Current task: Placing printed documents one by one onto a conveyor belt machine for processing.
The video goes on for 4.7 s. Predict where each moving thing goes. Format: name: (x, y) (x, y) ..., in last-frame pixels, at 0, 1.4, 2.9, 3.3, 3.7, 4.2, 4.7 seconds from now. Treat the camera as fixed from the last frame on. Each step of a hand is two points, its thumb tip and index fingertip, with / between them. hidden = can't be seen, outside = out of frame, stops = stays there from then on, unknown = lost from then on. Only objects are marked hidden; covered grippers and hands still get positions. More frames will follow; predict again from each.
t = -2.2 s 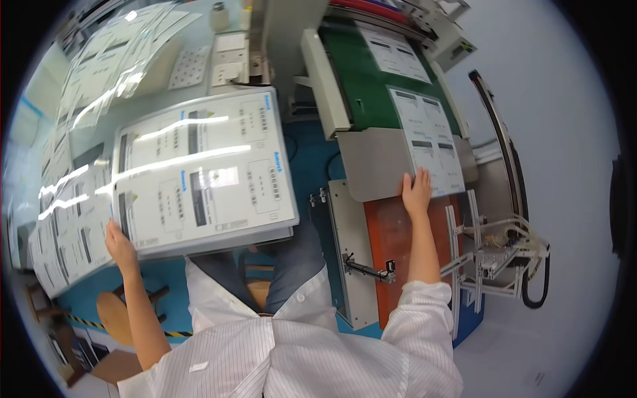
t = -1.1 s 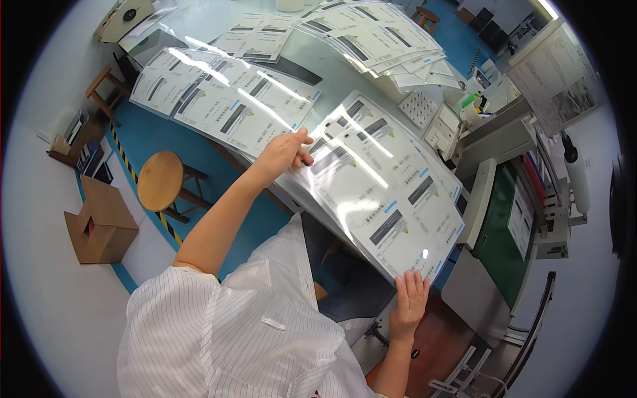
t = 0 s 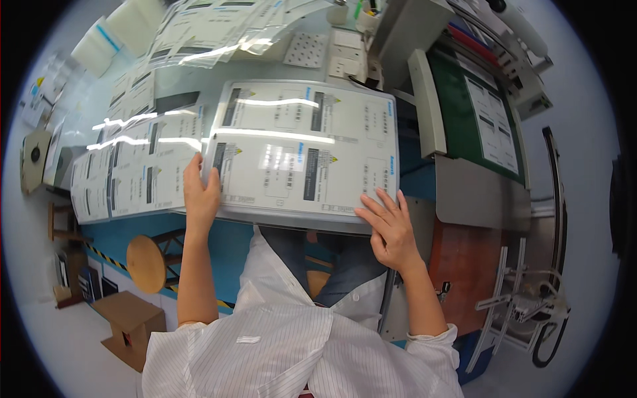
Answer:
glossy printed label sheet: (493, 124) (500, 147) (498, 142) (499, 136) (500, 137) (338, 167) (293, 198)
left hand: (212, 171)/(199, 154) (207, 163)/(196, 150) (213, 163)/(202, 151) (216, 166)/(203, 154) (220, 162)/(206, 151) (219, 160)/(222, 153) (218, 175)/(215, 179)
right hand: (379, 227)/(362, 210) (479, 178)/(492, 177) (485, 175)/(487, 175) (506, 172)/(508, 167) (509, 162)/(509, 163) (394, 260)/(387, 256) (396, 270)/(392, 265)

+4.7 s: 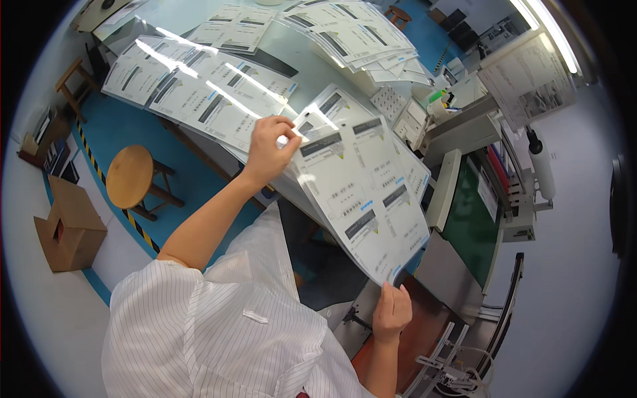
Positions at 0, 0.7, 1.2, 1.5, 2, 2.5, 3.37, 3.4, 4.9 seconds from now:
glossy printed label sheet: (364, 194) (359, 170) (351, 170) (352, 166) (355, 163) (355, 165) (365, 169) stops
left hand: (301, 143)/(294, 144) (275, 144)/(266, 145) (273, 141)/(270, 137) (271, 128)/(275, 126) (283, 134)/(286, 129) (295, 142)/(290, 132) (291, 128)/(284, 115) (290, 128)/(284, 114) (293, 122)/(280, 119)
right hand: (386, 290)/(387, 283) (392, 257)/(396, 246) (393, 255)/(397, 247) (411, 238)/(418, 231) (409, 239)/(416, 232) (408, 241)/(414, 233) (392, 232)/(403, 227) stops

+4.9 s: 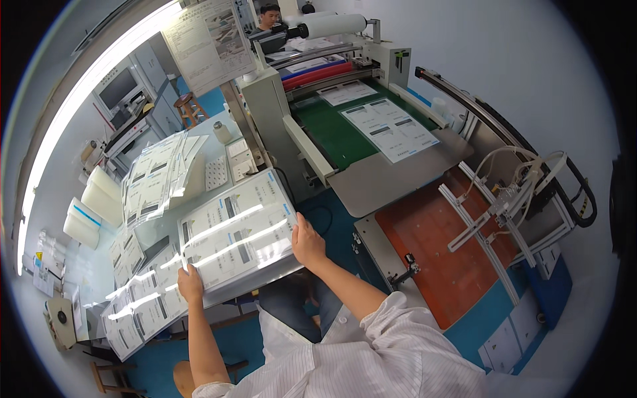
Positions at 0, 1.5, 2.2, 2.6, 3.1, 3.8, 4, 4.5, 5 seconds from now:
glossy printed label sheet: (389, 127) (378, 127) (218, 252) (234, 243) (236, 235) (240, 234) stops
left hand: (189, 264)/(187, 269) (191, 268)/(186, 269) (163, 266)/(180, 256) (188, 259)/(186, 255) (190, 259)/(182, 253) (186, 261)/(182, 256) (182, 270)/(183, 266) (178, 287)/(188, 278) (184, 284)/(190, 279)
right hand: (295, 227)/(300, 212) (404, 146)/(403, 144) (315, 230)/(304, 222) (312, 232)/(313, 219) (309, 231)/(311, 217) (310, 230)/(310, 223) (319, 226)/(317, 226) (313, 214)/(305, 213) (343, 200)/(340, 196)

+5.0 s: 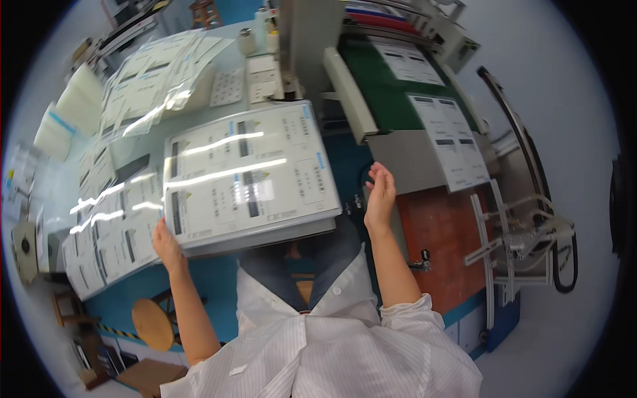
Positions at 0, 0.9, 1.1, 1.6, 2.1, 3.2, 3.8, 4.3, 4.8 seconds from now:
glossy printed label sheet: (449, 139) (438, 118) (351, 96) (260, 203) (248, 176) (248, 171) (248, 171) (248, 171) hidden
glossy printed label sheet: (408, 62) (408, 62) (408, 62) (408, 62) (408, 62) (408, 62) (451, 139) (435, 97) (237, 217)
left hand: (160, 222)/(167, 216) (162, 218)/(160, 215) (174, 209)/(207, 207) (176, 214)/(182, 198) (174, 202)/(166, 192) (167, 203)/(172, 207) (164, 205)/(170, 211) (170, 202)/(171, 206) (138, 208)/(160, 193)
right hand: (382, 170)/(376, 163) (450, 120)/(443, 111) (486, 159)/(457, 91) (373, 234)/(369, 229) (345, 198)/(348, 191) (363, 190)/(360, 185) (455, 180)/(452, 184) (461, 99)/(460, 90) (389, 209)/(382, 183)

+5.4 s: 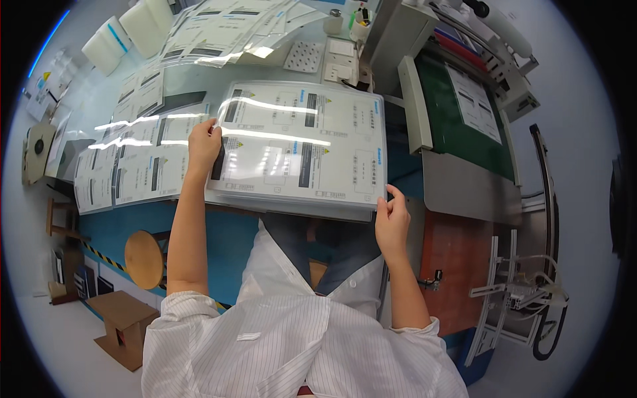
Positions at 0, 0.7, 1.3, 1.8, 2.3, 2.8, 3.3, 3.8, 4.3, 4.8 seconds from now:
glossy printed label sheet: (474, 102) (474, 102) (474, 102) (474, 102) (494, 143) (489, 140) (489, 120) (340, 125) (290, 145) (297, 141)
left hand: (217, 127)/(215, 119) (218, 137)/(220, 139) (202, 145)/(208, 157) (202, 146)/(207, 159) (203, 145)/(209, 157) (204, 145)/(208, 160) (212, 144)/(212, 153) (205, 129)/(256, 134) (210, 152)/(210, 147) (210, 151)/(209, 144)
right hand: (382, 200)/(389, 188) (398, 195)/(395, 187) (475, 191)/(472, 192) (485, 190)/(478, 192) (485, 180)/(480, 183) (484, 177)/(480, 179) (529, 140)/(525, 132) (471, 183)/(469, 158) (392, 190)/(394, 191) (390, 193)/(395, 188)

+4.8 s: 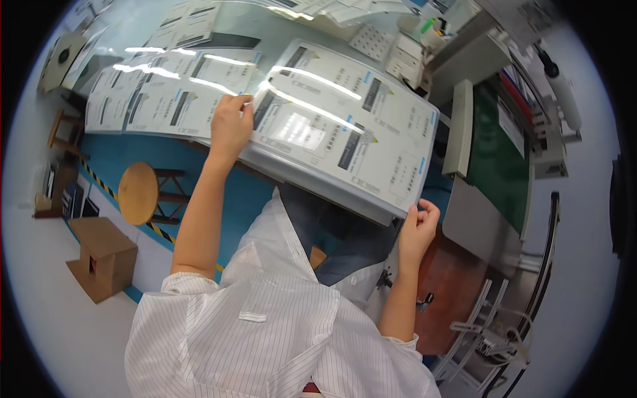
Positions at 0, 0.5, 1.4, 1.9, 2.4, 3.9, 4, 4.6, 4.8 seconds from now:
glossy printed label sheet: (511, 127) (511, 127) (511, 127) (511, 127) (511, 127) (511, 127) (511, 127) (504, 191) (507, 196)
left hand: (248, 105)/(248, 97) (244, 106)/(243, 97) (260, 99)/(252, 90) (259, 99)/(249, 89) unknown
right hand: (415, 206)/(421, 203) (415, 209)/(422, 204) (410, 187)/(413, 177) (407, 188)/(412, 177) (408, 187)/(412, 177) (451, 196)/(450, 189) (466, 200)/(464, 194) (494, 224)/(483, 221) (492, 228)/(482, 226)

